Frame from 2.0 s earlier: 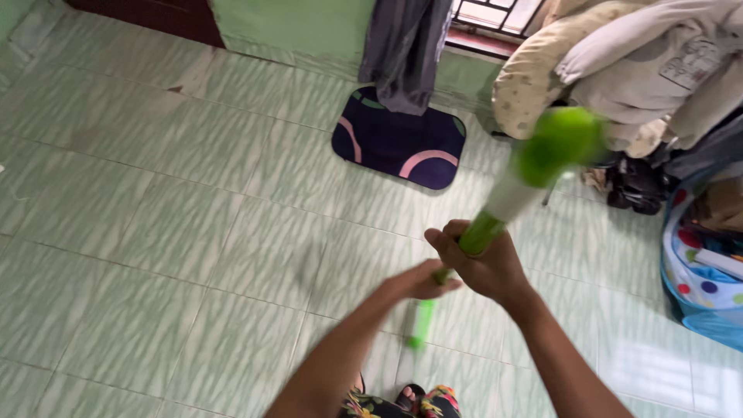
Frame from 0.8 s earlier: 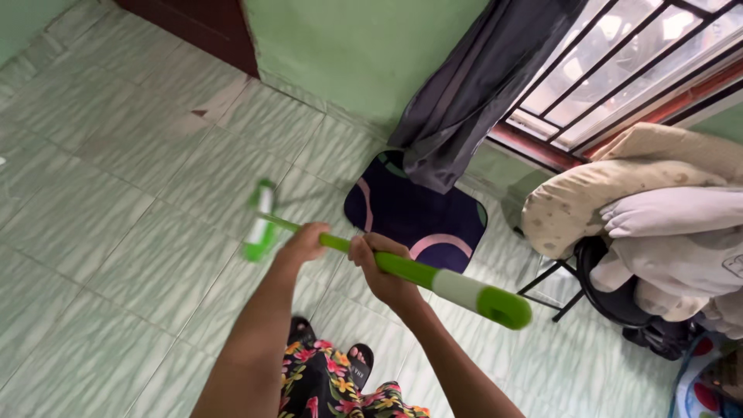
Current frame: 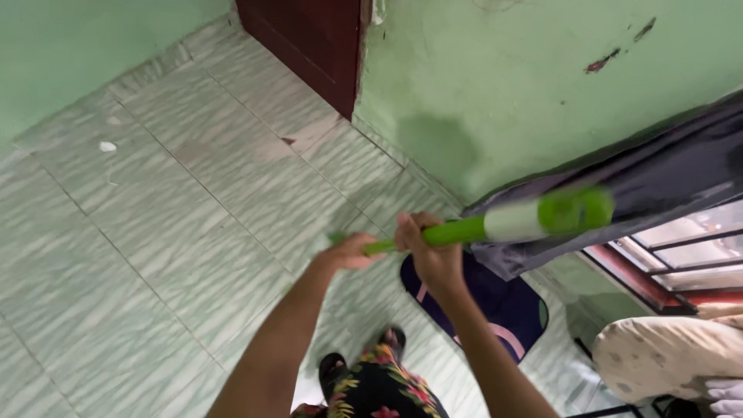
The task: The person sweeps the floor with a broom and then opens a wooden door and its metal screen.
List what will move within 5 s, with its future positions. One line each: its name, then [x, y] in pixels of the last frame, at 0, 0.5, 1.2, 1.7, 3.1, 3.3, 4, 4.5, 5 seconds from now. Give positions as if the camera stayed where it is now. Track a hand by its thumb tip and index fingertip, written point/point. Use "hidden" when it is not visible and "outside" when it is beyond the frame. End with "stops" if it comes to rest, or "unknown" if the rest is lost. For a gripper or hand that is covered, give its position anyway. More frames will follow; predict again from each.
green and white broom: [385, 246] [464, 96] [459, 28] outside [198, 108] [138, 130] [114, 292] outside outside
left hand: [383, 255]/[374, 256] [474, 139]/[457, 149] [469, 75]/[452, 88] [366, 34]/[367, 30] [207, 121]/[206, 126] [163, 141]/[165, 147] [154, 278]/[157, 282] outside outside/[3, 341]
right hand: [409, 216]/[411, 237] outside/[478, 6] outside outside [142, 83]/[169, 71] [10, 59]/[53, 55] outside/[33, 287] outside outside

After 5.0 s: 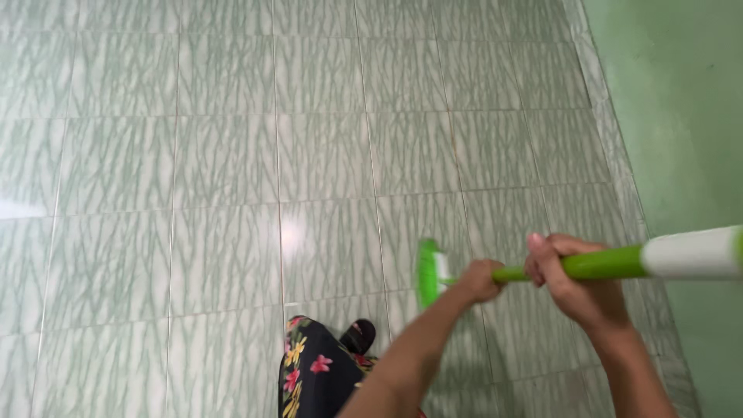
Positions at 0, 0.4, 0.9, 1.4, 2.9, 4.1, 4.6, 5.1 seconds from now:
green and white broom: [511, 274] [461, 203] [431, 204] [362, 56] outside outside outside outside
left hand: [506, 280]/[501, 279] [441, 224]/[441, 221] [450, 230]/[446, 233] [357, 102]/[354, 99] [444, 56]/[440, 60] [539, 12]/[536, 17] outside [552, 0]/[550, 3]
right hand: [542, 237]/[545, 272] [625, 128]/[601, 181] [418, 135]/[423, 161] outside/[428, 3] outside outside outside outside

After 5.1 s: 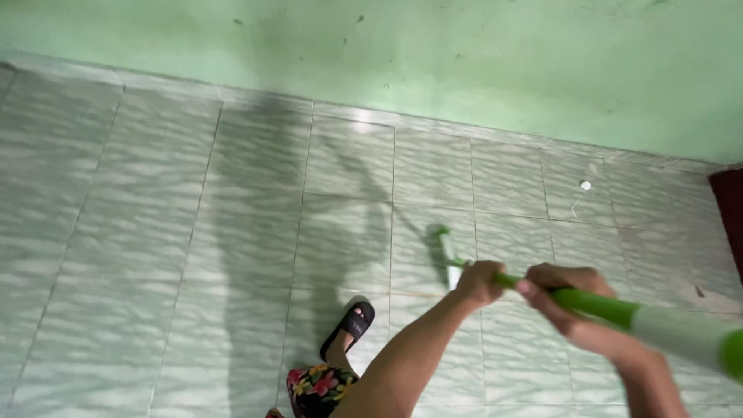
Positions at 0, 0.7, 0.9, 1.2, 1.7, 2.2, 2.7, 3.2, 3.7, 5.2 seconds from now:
green and white broom: [511, 282] [379, 197] [501, 178] [535, 99] [374, 103] [584, 99] [509, 123] [675, 92] [635, 112] [734, 148]
left hand: [502, 281]/[500, 281] [358, 213]/[353, 211] [479, 203]/[480, 204] [520, 137]/[521, 137] [368, 137]/[363, 137] [558, 149]/[549, 151] [483, 147]/[475, 151] [631, 143]/[616, 143] [610, 142]/[599, 145] [671, 179]/[652, 172]
right hand: [523, 280]/[525, 289] [444, 172]/[429, 184] [552, 129]/[543, 151] [597, 21]/[588, 53] [428, 70]/[416, 83] [651, 20]/[637, 41] [582, 90]/[568, 97] outside [700, 70]/[692, 79] outside

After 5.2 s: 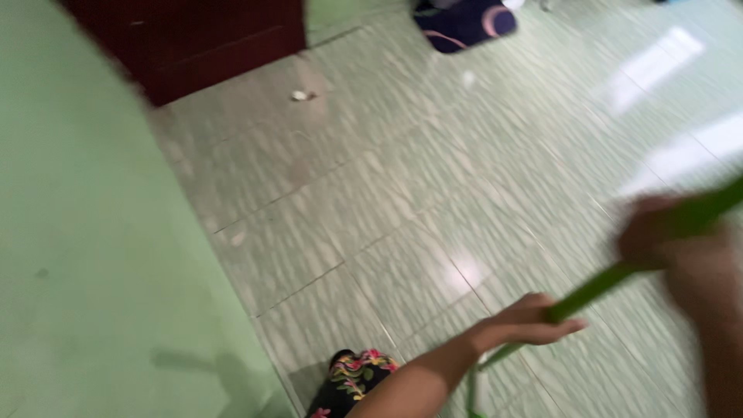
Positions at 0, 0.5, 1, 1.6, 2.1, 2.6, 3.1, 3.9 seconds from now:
green and white broom: [567, 307] [464, 264] [719, 298] [594, 201] [658, 171] [619, 89] [631, 44] outside
left hand: [579, 327]/[546, 333] [433, 262]/[435, 263] [697, 328]/[673, 320] [544, 210]/[544, 211] [635, 205]/[641, 198] [577, 119]/[576, 119] [608, 86]/[600, 87] [657, 10]/[651, 18]
right hand: [579, 244]/[570, 245] [535, 264]/[520, 274] outside [729, 187]/[703, 194] [676, 119]/[679, 140] outside/[725, 51] outside outside

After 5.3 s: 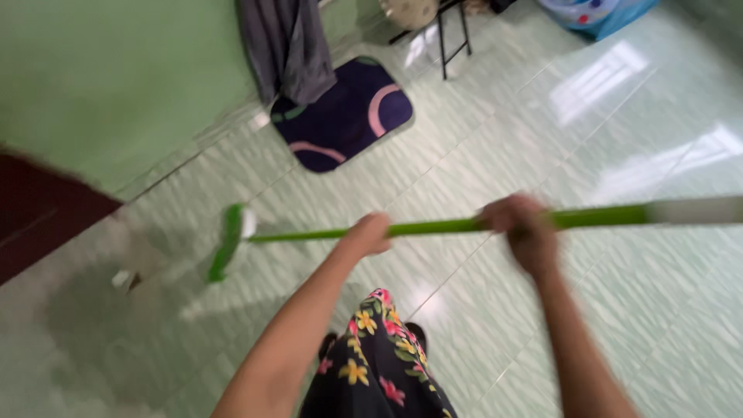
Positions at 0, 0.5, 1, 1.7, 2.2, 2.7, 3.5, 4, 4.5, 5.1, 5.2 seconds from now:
green and white broom: [406, 229] [588, 278] [414, 278] [357, 218] [337, 117] [203, 156] outside outside outside outside outside
left hand: [390, 235]/[387, 228] [565, 282]/[563, 275] [385, 277]/[384, 271] [358, 228]/[356, 228] [353, 138]/[355, 137] [223, 175]/[225, 171] [76, 119]/[78, 124] outside [7, 267]/outside [16, 416]/outside outside
right hand: [523, 197]/[511, 222] [719, 242]/[708, 258] [495, 258]/[481, 272] [361, 180]/[364, 194] [307, 3]/[328, 45] [168, 97]/[192, 115] outside outside outside outside outside

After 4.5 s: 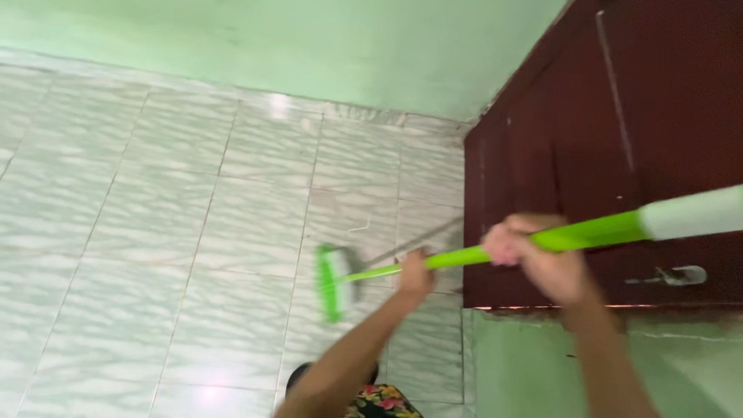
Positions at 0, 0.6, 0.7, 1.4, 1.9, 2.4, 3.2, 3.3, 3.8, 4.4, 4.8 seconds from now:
green and white broom: [443, 260] [309, 197] [269, 217] [359, 73] [327, 100] outside [468, 50] [481, 48] [481, 90] [522, 152] [519, 134]
left hand: [425, 266]/[423, 253] [309, 215]/[306, 211] [276, 232]/[272, 225] [373, 117]/[375, 112] [323, 126]/[322, 121] [402, 51]/[401, 50] [470, 90]/[462, 97] [465, 103]/[463, 105] [456, 124]/[455, 125] [494, 182]/[501, 190] [491, 153]/[492, 156]
right hand: [494, 245]/[491, 254] [360, 150]/[364, 166] [305, 190]/[306, 201] outside [355, 54]/[351, 58] outside outside outside [542, 38]/[529, 53] [593, 114]/[567, 126] [590, 137]/[574, 138]

